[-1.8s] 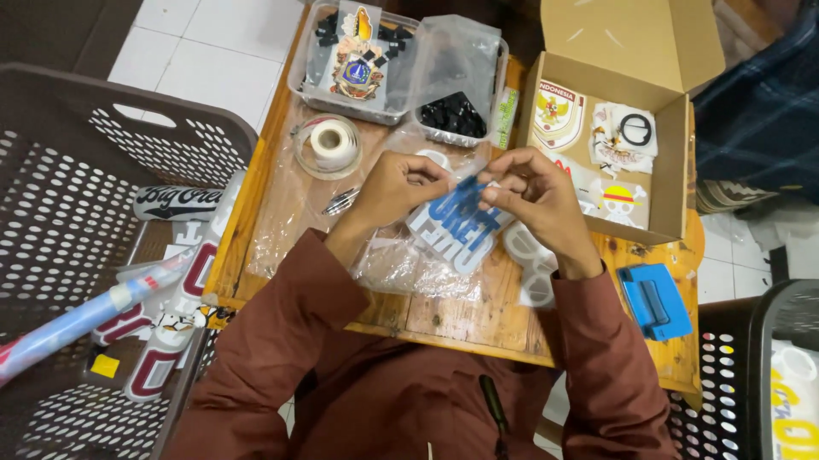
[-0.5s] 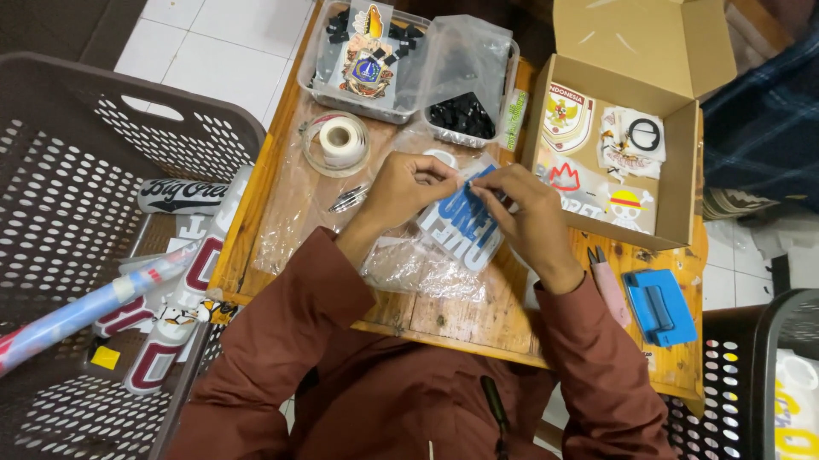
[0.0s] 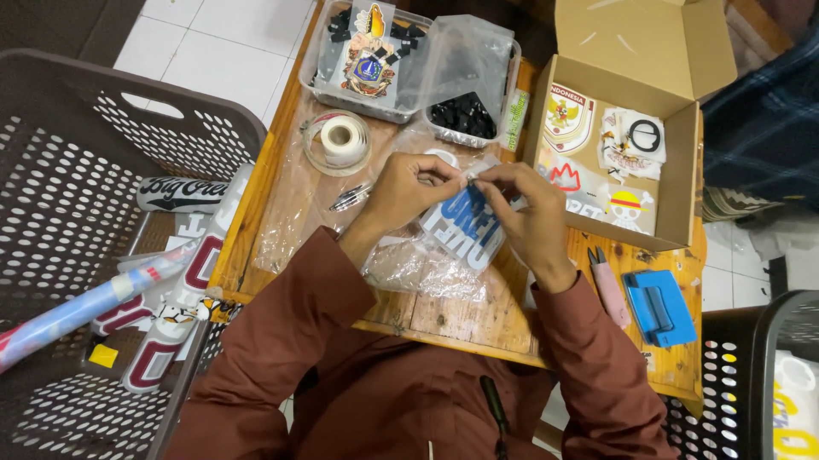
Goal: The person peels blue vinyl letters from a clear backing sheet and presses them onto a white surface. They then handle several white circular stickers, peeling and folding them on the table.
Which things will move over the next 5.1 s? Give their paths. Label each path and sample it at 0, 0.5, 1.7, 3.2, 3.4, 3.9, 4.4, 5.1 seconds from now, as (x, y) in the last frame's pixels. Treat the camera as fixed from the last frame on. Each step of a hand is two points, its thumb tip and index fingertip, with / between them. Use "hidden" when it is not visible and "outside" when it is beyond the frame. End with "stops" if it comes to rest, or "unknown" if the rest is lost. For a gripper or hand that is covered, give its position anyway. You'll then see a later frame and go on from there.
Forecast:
blue and white BIG ORET sticker bundle: (465, 217) (465, 218) (472, 213) (475, 203) (472, 201) (472, 201) (464, 228) (479, 198)
short white tag string: (470, 181) (468, 182) (469, 179) (458, 172) (456, 172) (459, 176) (487, 192) (509, 162)
left hand: (464, 182)/(465, 173) (464, 181)/(465, 173) (462, 176)/(469, 179) (440, 160)/(438, 154) (440, 158)/(434, 155) (443, 162)/(433, 161) (469, 191)/(473, 176) (504, 160)/(508, 145)
right hand: (480, 182)/(478, 175) (478, 184)/(474, 176) (480, 183)/(482, 172) (475, 185)/(474, 177) (476, 190)/(478, 177) (483, 187)/(480, 176) (517, 193)/(524, 197) (528, 166)/(526, 158)

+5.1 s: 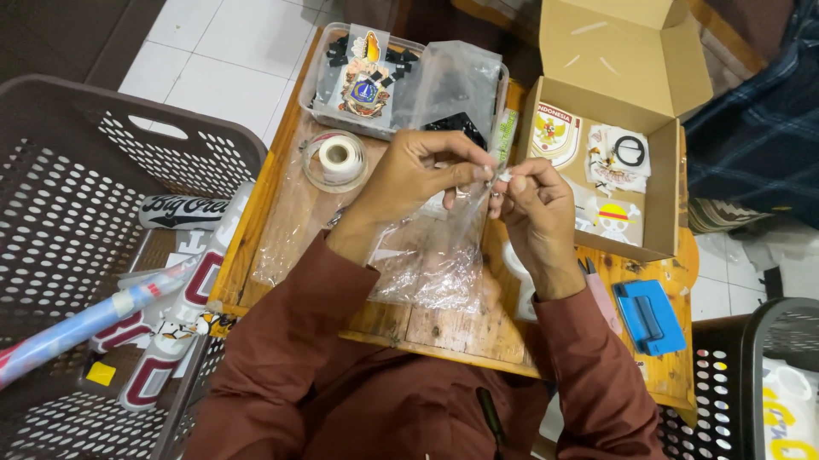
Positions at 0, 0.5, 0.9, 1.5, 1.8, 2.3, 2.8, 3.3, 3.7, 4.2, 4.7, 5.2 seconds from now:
blue and white BIG ORET sticker bundle: (468, 211) (478, 203) (468, 192) (471, 194) (465, 207) (457, 204) (460, 197) (463, 191) (457, 197) (461, 213) (456, 222) (447, 226)
short white tag string: (496, 176) (496, 161) (495, 163) (486, 172) (487, 173) (489, 179) (495, 169) (490, 176) (493, 170) (492, 170) (492, 176) (482, 188)
left hand: (490, 175)/(493, 160) (477, 157)/(476, 154) (478, 160)/(480, 141) (471, 159)/(475, 151) (470, 165)/(468, 160) (480, 174)/(452, 166) (476, 166)/(480, 144) (470, 155)/(476, 147) (472, 154)/(473, 147) (482, 157)/(484, 149) (488, 177)/(492, 167) (491, 196)/(473, 160)
right hand: (515, 180)/(513, 172) (518, 173)/(520, 163) (510, 171)/(516, 158) (522, 172)/(519, 166) (524, 171)/(519, 171) (509, 180)/(520, 180) (512, 178)/(523, 164) (513, 179)/(515, 173) (514, 173)/(515, 168) (501, 175)/(505, 171) (491, 183)/(495, 170) (480, 199)/(487, 185)

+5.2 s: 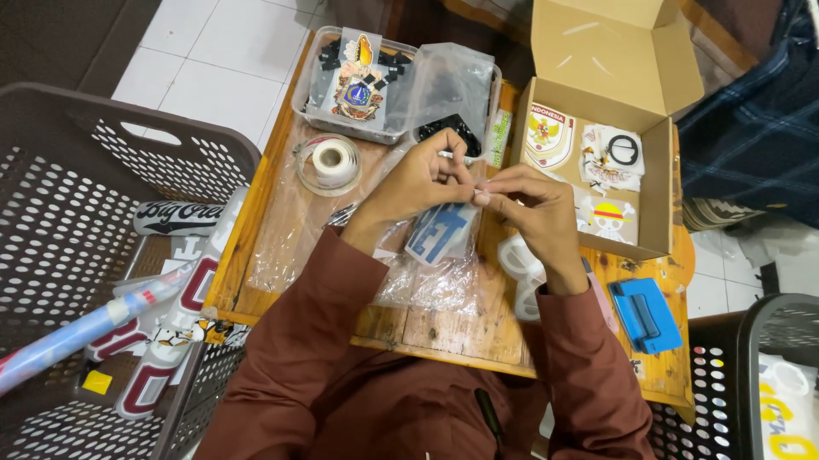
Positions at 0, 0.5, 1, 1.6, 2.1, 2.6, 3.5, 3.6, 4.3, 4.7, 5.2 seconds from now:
blue and white BIG ORET sticker bundle: (442, 227) (451, 223) (455, 221) (454, 217) (447, 225) (473, 221) (480, 192) (476, 192) (465, 196) (472, 215) (467, 216)
short white tag string: (476, 189) (486, 176) (486, 175) (487, 175) (485, 182) (489, 184) (493, 164) (491, 163) (483, 163) (500, 175) (495, 177)
left hand: (485, 196)/(466, 161) (487, 197)/(472, 169) (486, 183)/(477, 171) (482, 176)/(485, 170) (482, 188)/(481, 182) (492, 190)/(485, 181) (472, 152)/(477, 157) (469, 149)/(475, 155) (458, 139)/(469, 142) (488, 189)/(484, 130) (488, 174)/(487, 159)
right hand: (474, 200)/(480, 185) (492, 178)/(506, 171) (491, 184)/(492, 177) (493, 176)/(496, 177) (492, 177)/(493, 180) (496, 176)/(495, 179) (508, 173)/(512, 172) (508, 174)/(512, 172) (497, 179)/(501, 177) (502, 175)/(505, 171) (496, 177)/(498, 173)

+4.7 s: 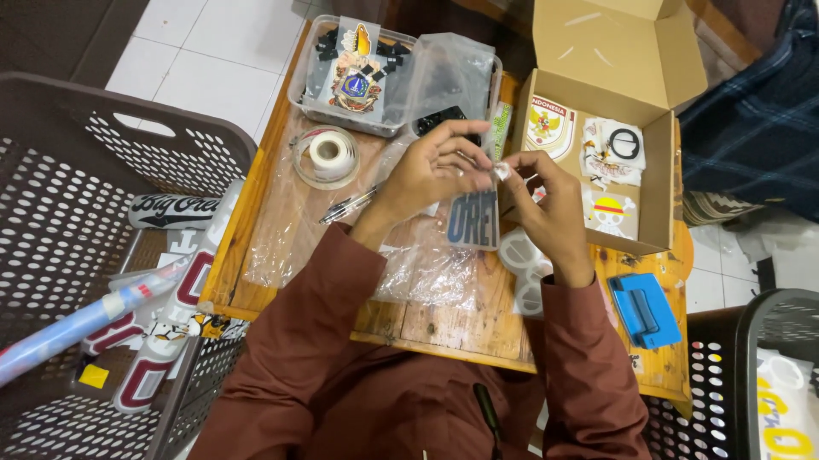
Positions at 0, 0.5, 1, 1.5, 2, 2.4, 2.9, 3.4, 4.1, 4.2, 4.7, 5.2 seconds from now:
blue and white BIG ORET sticker bundle: (472, 211) (467, 212) (463, 187) (461, 187) (467, 175) (475, 171) (483, 157) (478, 151) (499, 144) (502, 145) (503, 150) (642, 134)
short white tag string: (500, 170) (495, 172) (490, 162) (480, 153) (457, 130) (454, 120) (431, 121) (400, 128) (415, 127) (422, 129) (437, 130) (489, 146)
left hand: (489, 185)/(485, 124) (488, 169)/(488, 153) (482, 154)/(482, 149) (466, 135)/(469, 137) (445, 121)/(452, 125) (432, 117)/(448, 120) (469, 159)/(455, 114) (469, 146)/(459, 112) (477, 152)/(471, 140) (484, 155)/(474, 140) (479, 154)/(470, 134) (467, 141)/(473, 136)
right hand: (503, 170)/(506, 166) (496, 172)/(499, 168) (493, 176)/(495, 175) (493, 177)/(497, 176) (504, 164)/(519, 138) (502, 178)/(521, 137) (500, 172)/(525, 130) (496, 173)/(503, 153) (521, 162)/(534, 132) (524, 155)/(536, 130) (524, 159)/(533, 139) (667, 138)/(665, 129)

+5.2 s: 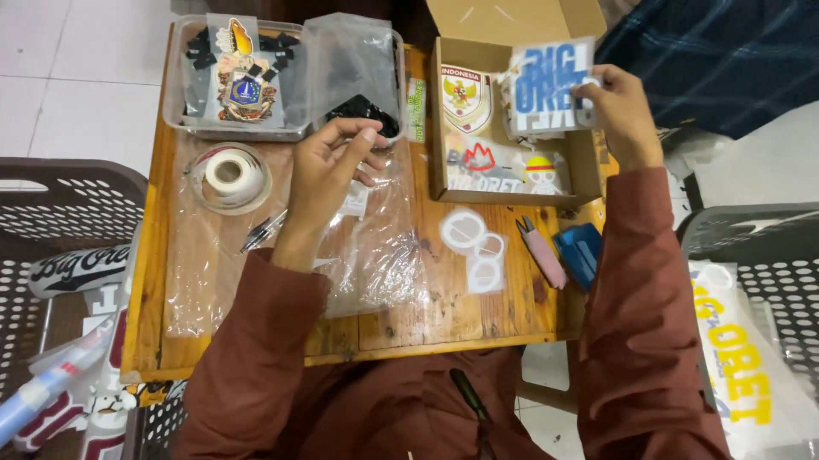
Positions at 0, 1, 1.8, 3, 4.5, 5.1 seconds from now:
blue and white BIG ORET sticker bundle: (553, 87) (527, 100) (526, 100) (529, 105) stops
short white tag string: (409, 128) (527, 141) stops
left hand: (371, 135)/(378, 127) (373, 137)/(381, 133) (374, 138)/(384, 134) (328, 191)/(328, 163) (477, 293)/(481, 258) (456, 264)/(465, 232)
right hand: (576, 87)/(573, 79) (548, 141)/(523, 104) (540, 150)/(513, 102) (476, 164)/(475, 165) (581, 282)/(602, 267) (588, 246)/(596, 236)

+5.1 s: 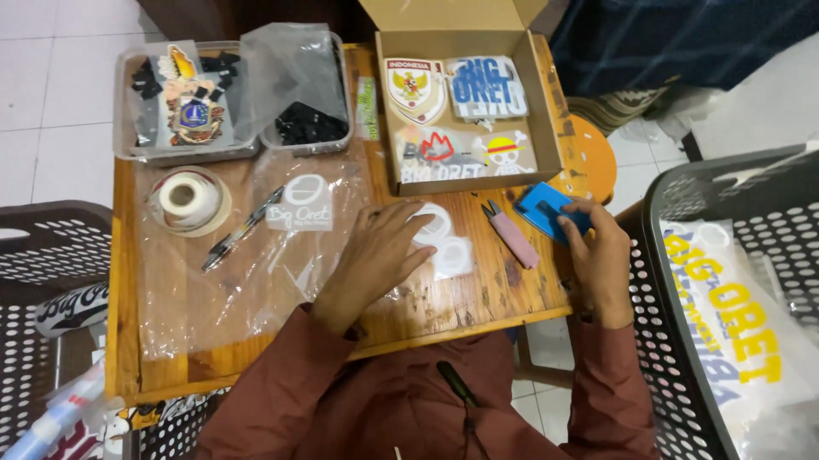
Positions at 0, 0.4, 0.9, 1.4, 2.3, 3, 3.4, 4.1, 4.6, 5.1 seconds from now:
large white circular stickers: (431, 224) (431, 224) (431, 224) (439, 228) (340, 241) (325, 248) stops
small white circular stickers: (452, 257) (452, 257) (452, 257) (450, 257) (449, 251) (449, 263) (455, 265) (446, 253) (442, 236) (437, 244)
left hand: (427, 253)/(432, 221) (425, 223)/(419, 179) (424, 229)/(423, 178) (429, 250)/(436, 204) (345, 266)/(331, 214) (437, 297)/(433, 251) (451, 287)/(452, 239) (432, 255)/(435, 214) (413, 247)/(412, 209) (424, 256)/(425, 227)
right hand: (560, 219)/(566, 208) (549, 181)/(558, 156) (541, 164)/(549, 155) (454, 264)/(458, 230) (445, 268)/(448, 234) (453, 287)/(450, 246) (454, 285)/(450, 252) (460, 259)/(466, 232) (467, 238)/(471, 222) (459, 249)/(463, 239)

